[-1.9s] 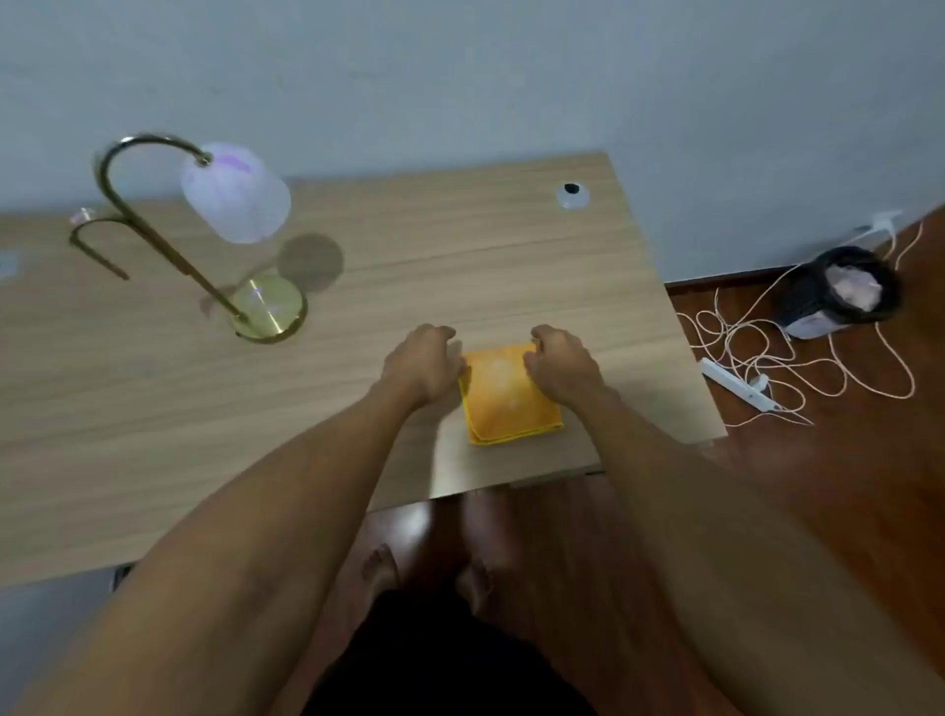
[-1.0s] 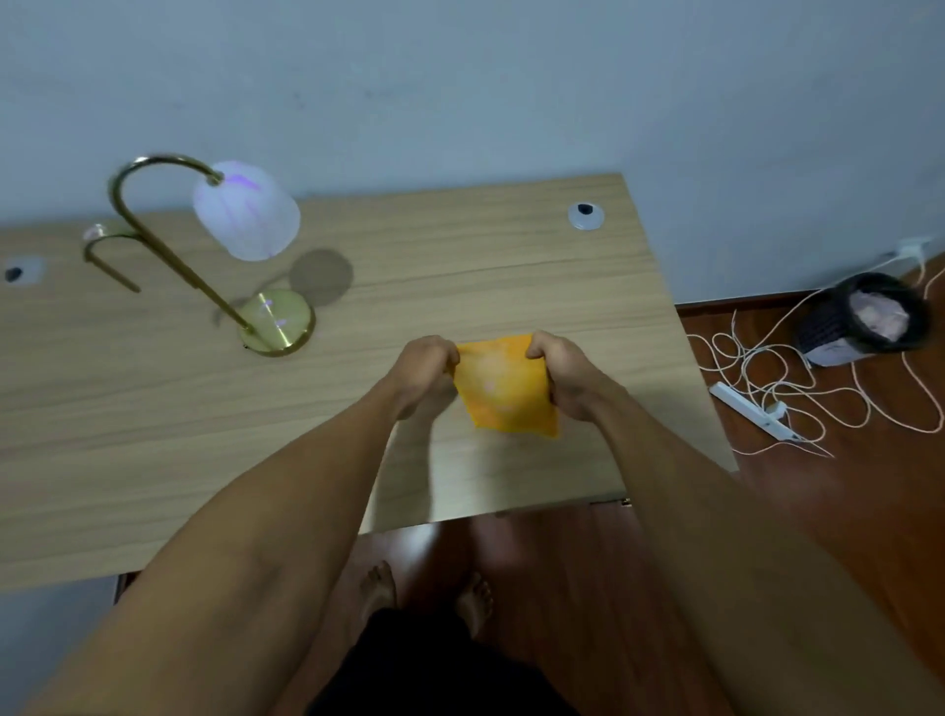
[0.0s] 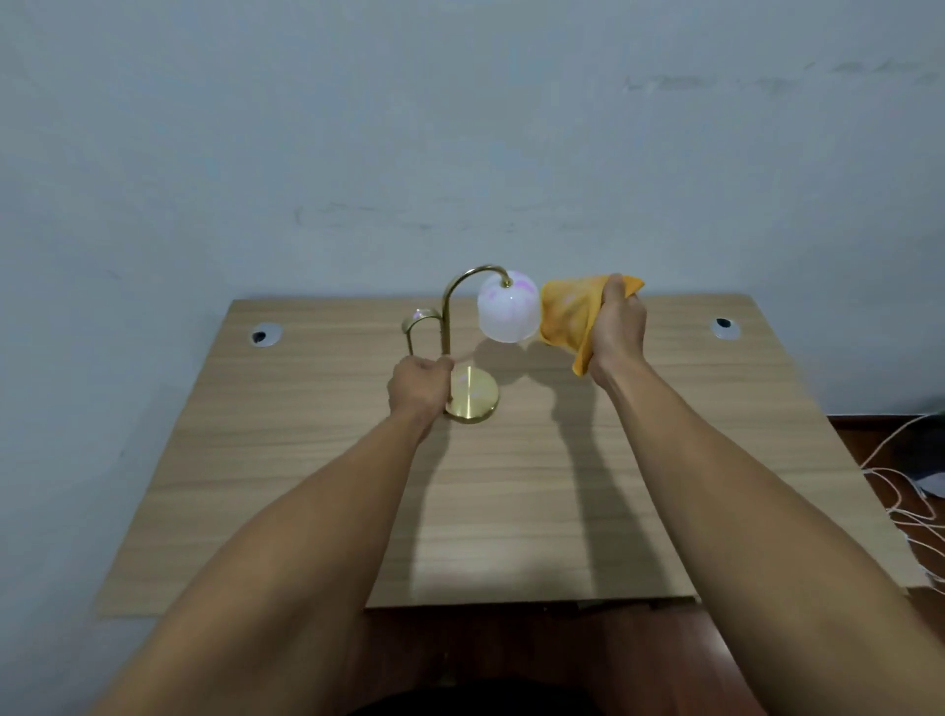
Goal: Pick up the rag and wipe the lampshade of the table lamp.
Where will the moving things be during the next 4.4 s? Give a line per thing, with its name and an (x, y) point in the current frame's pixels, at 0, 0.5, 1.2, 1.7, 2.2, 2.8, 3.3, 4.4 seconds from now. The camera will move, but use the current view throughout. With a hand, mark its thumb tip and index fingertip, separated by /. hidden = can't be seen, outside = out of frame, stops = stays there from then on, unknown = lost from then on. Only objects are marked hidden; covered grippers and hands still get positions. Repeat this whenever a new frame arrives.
orange-yellow rag: (579, 314) (526, 278) (529, 264) (542, 288) (523, 273) (522, 302) (524, 353) (511, 312)
left hand: (451, 354)/(446, 373) (455, 321)/(457, 340) (449, 324)/(454, 346) stops
right hand: (611, 281)/(583, 294) (520, 278)/(512, 265) (541, 264)/(510, 267) (568, 274)/(533, 273) (534, 257)/(510, 278) (494, 320)/(522, 288) (512, 386)/(520, 349) (474, 354)/(478, 323)

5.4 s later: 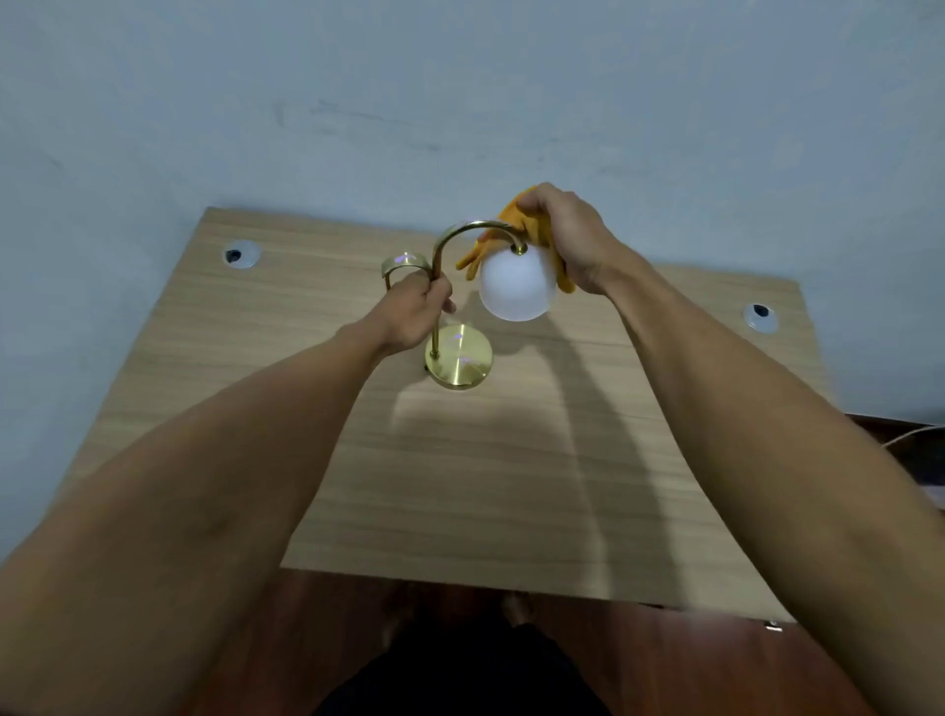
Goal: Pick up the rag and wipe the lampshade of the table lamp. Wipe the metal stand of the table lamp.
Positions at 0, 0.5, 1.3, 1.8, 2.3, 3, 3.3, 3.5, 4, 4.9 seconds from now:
orange-yellow rag: (526, 227) (498, 235) (561, 265) (562, 246) (551, 237) (561, 343) (520, 217) (515, 216) (541, 321) (520, 309)
right hand: (527, 200)/(511, 236) (509, 215)/(502, 236) (567, 245)/(530, 253) (532, 255)/(514, 234) (552, 250)/(538, 226) (618, 316)/(590, 329) (535, 225)/(491, 231) (537, 203)/(505, 235) (571, 269)/(566, 281) (494, 366)/(495, 321)

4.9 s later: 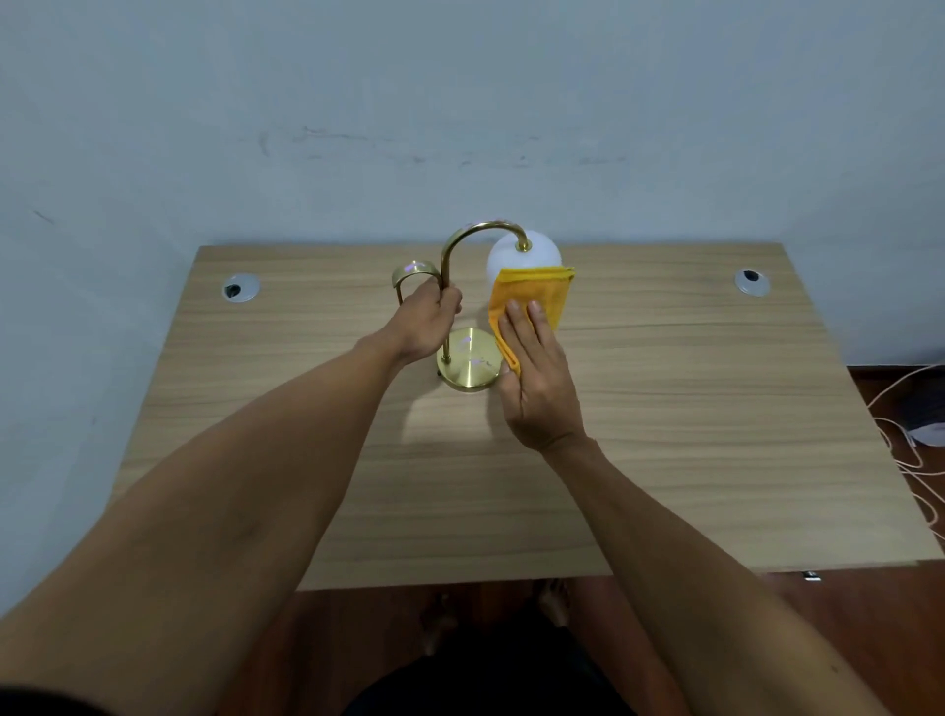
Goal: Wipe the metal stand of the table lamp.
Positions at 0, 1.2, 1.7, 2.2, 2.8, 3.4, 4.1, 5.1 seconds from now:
orange-yellow rag: (530, 301) (520, 242) (491, 235) (515, 237) (474, 259) (470, 256) (500, 261) (494, 231)
left hand: (455, 289)/(459, 310) (443, 305)/(449, 288) (453, 292)/(448, 304) (447, 298)/(446, 302) (451, 294)/(450, 303) (451, 295)/(447, 301) (448, 296)/(447, 297) (406, 297)/(408, 310)
right hand: (512, 359)/(508, 316) (444, 261)/(439, 233) (489, 246)/(474, 226) (472, 277)/(449, 248) (494, 248)/(478, 226) (499, 250)/(484, 239) (542, 263)/(526, 221) (526, 242)/(500, 245)

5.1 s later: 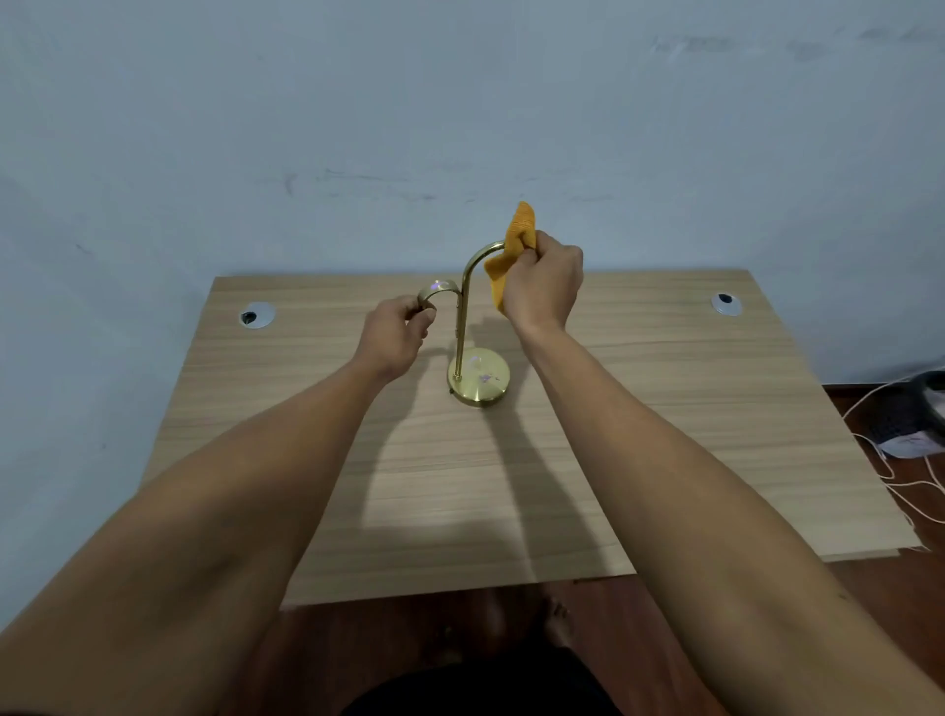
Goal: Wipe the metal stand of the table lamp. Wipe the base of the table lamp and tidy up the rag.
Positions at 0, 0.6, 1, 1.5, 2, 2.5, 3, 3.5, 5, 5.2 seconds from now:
orange-yellow rag: (512, 252) (481, 329) (521, 267) (434, 285) (467, 349) (437, 307) (520, 398) (506, 369) (481, 380) (485, 369)
left hand: (429, 314)/(429, 326) (442, 319)/(440, 331) (444, 316)/(442, 317) (442, 328)/(445, 329) (445, 329)/(447, 327) (437, 335)/(447, 326) (445, 333)/(438, 328) (462, 363)/(454, 349) (469, 367)/(470, 356) (465, 367)/(466, 359)
right hand: (540, 262)/(518, 264) (504, 315)/(486, 306) (551, 251)/(538, 226) (455, 298)/(445, 282) (485, 317)/(458, 312) (458, 321)/(441, 314) (545, 372)/(518, 365) (524, 349)/(512, 336) (494, 391)/(477, 365) (496, 382)/(486, 358)

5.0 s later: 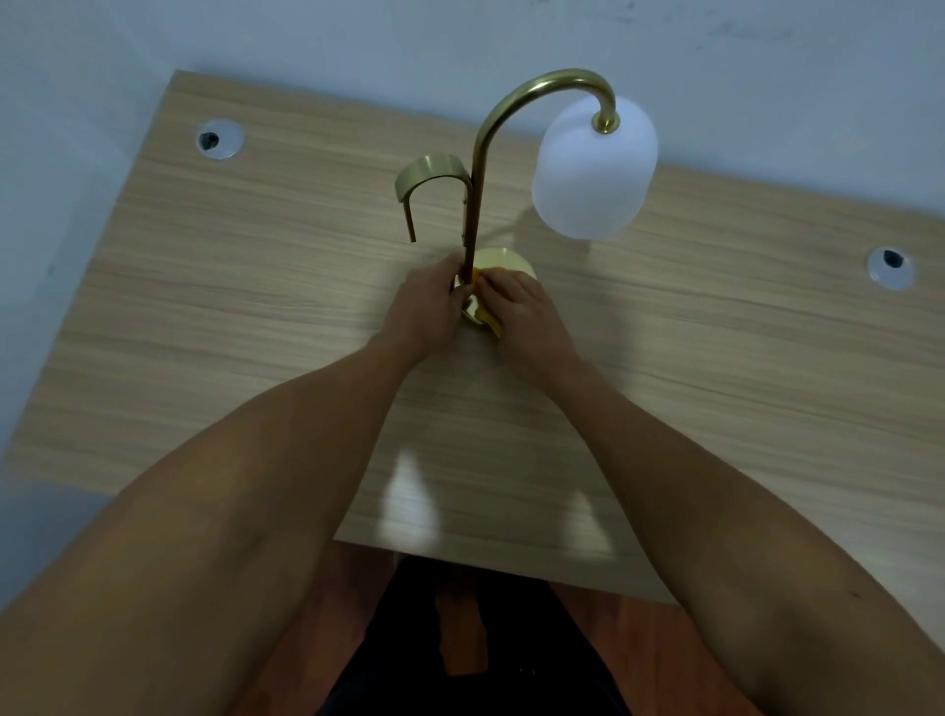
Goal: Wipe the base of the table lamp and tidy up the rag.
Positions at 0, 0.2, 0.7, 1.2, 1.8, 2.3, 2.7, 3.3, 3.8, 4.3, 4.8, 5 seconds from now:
orange-yellow rag: (486, 303) (495, 288) (489, 286) (475, 308) (473, 309) (483, 298) (473, 330) (509, 310) (454, 379) (491, 382) (479, 350) (473, 349)
left hand: (470, 283)/(477, 267) (465, 282)/(470, 270) (466, 285)/(473, 274) (481, 268)/(476, 265) (477, 267)/(478, 267) (479, 269)/(480, 260) (478, 273)/(473, 273) (476, 272)/(470, 276) (428, 286)/(439, 284) (473, 353)/(463, 358) (424, 302)/(428, 315) (420, 296)/(427, 299)
right hand: (499, 322)/(486, 280) (505, 311)/(500, 273) (493, 282)/(490, 259) (475, 305)/(488, 286) (474, 303)/(477, 272) (476, 287)/(476, 263) (492, 330)/(489, 308) (526, 296)/(523, 290) (476, 357)/(464, 358) (517, 356)/(465, 361) (514, 329)/(492, 330) (478, 348)/(489, 329)

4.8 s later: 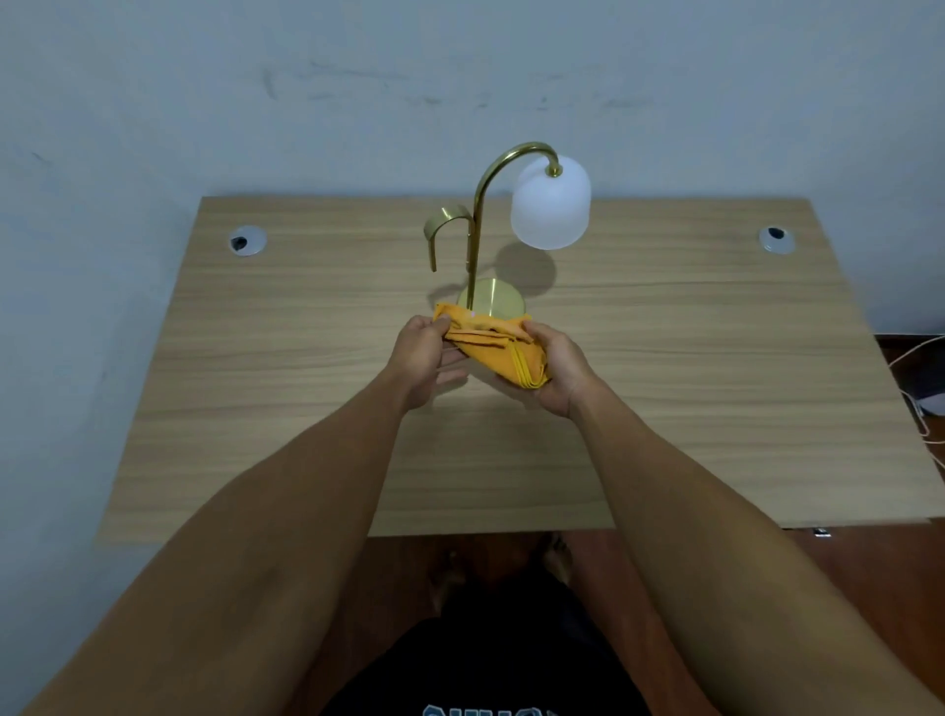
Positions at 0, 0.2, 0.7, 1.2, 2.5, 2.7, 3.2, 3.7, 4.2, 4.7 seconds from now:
orange-yellow rag: (496, 347) (491, 346) (504, 329) (550, 311) (566, 296) (525, 294) (494, 330) (516, 281) (461, 349) (519, 360)
brass table lamp with white shade: (474, 236) (474, 236) (474, 236) (474, 236) (472, 232) (471, 233) (471, 232) (454, 232) stops
left hand: (448, 318)/(452, 327) (443, 315)/(449, 316) (467, 299)/(477, 297) (461, 295)/(449, 287) (476, 284)/(475, 296) (474, 284)/(474, 292) (472, 284)/(475, 291) (457, 283)/(460, 288) (458, 283)/(458, 287) (497, 324)/(494, 334)
right hand: (519, 325)/(501, 331) (496, 343)/(500, 330) (523, 291)/(509, 309) (560, 297)/(560, 293) (575, 314)/(569, 305) (531, 298)/(520, 289) (495, 339)/(481, 344) (518, 283)/(504, 283) (465, 353)/(448, 340) (528, 338)/(519, 322)

